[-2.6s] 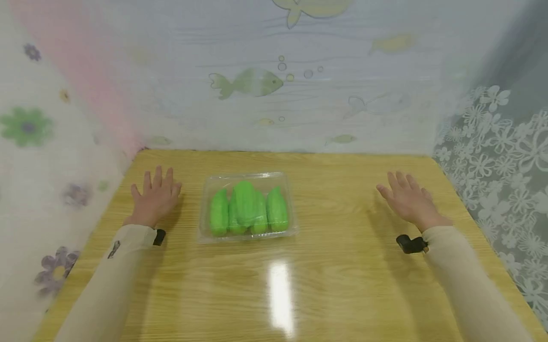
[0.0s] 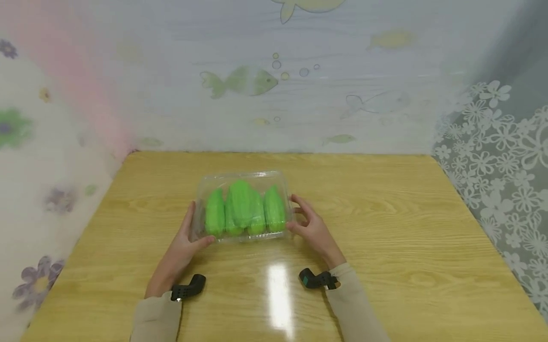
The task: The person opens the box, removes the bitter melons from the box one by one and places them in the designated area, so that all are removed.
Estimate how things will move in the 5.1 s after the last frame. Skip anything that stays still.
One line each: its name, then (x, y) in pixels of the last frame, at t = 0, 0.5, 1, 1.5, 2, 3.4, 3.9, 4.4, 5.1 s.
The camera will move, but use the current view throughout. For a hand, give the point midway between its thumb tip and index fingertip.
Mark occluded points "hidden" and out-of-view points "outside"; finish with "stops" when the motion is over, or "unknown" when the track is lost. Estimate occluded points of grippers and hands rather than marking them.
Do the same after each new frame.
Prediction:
green bitter melon: (241, 202) (240, 204) (238, 201) (239, 200) (239, 203) (238, 204) (238, 205) (238, 207) (239, 214)
right hand: (287, 209) (286, 214) (282, 216) (281, 217) (283, 221) (285, 228) (286, 230) (287, 231) (292, 234)

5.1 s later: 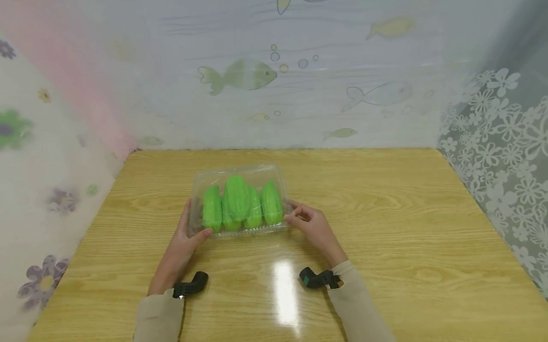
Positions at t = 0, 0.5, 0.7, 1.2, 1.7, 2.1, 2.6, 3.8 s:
right hand: (285, 218) (287, 214) (285, 206) (276, 200) stops

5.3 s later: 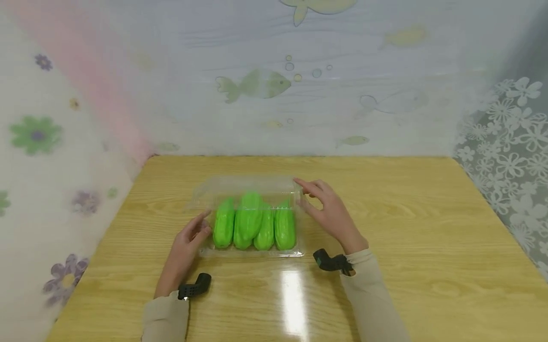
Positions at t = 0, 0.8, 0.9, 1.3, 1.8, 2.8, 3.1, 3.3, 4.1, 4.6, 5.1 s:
left hand: (207, 220) (207, 226) (207, 226) (207, 227) (208, 229) (207, 227) (208, 226) (208, 226) (211, 230) stops
right hand: (293, 190) (299, 183) (300, 182) (303, 183) (301, 188) (303, 184) (301, 185) (301, 185) (302, 188) stops

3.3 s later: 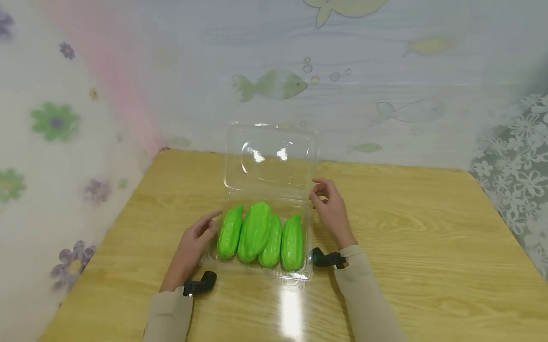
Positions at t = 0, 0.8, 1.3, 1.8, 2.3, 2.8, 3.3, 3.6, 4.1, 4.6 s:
right hand: (309, 186) (310, 189) (309, 189) (310, 190) (310, 190) (309, 190) (317, 190) (322, 190) (320, 191) (306, 197)

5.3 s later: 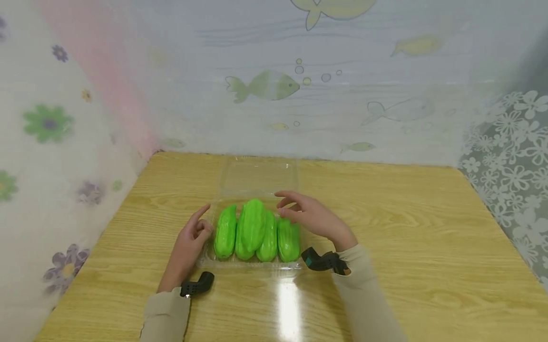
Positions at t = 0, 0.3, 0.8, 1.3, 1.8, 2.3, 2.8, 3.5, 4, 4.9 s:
green bitter melon: (253, 225) (253, 225) (253, 225) (252, 225) (253, 226) (257, 226) (264, 221) (279, 214) (292, 209) (314, 200)
right hand: (273, 202) (266, 204) (257, 206) (252, 209) (248, 212) (253, 209) (260, 207) (275, 198) (288, 192) (313, 186)

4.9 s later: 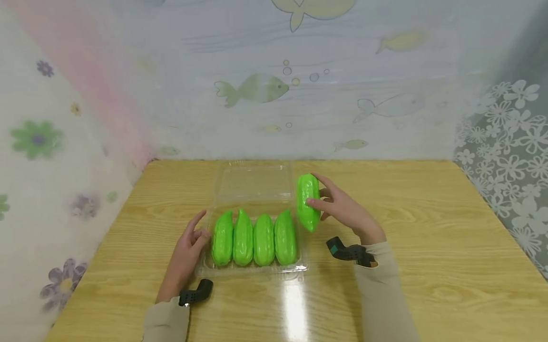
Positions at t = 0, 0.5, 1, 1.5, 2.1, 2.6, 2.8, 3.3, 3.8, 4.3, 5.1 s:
green bitter melon: (308, 201) (326, 197) (336, 200) (347, 203) (362, 207) (365, 208) stops
right hand: (306, 187) (324, 182) (333, 186) (345, 189) (362, 193) (364, 194) (366, 194) (370, 193) (369, 192) (375, 185) (361, 174)

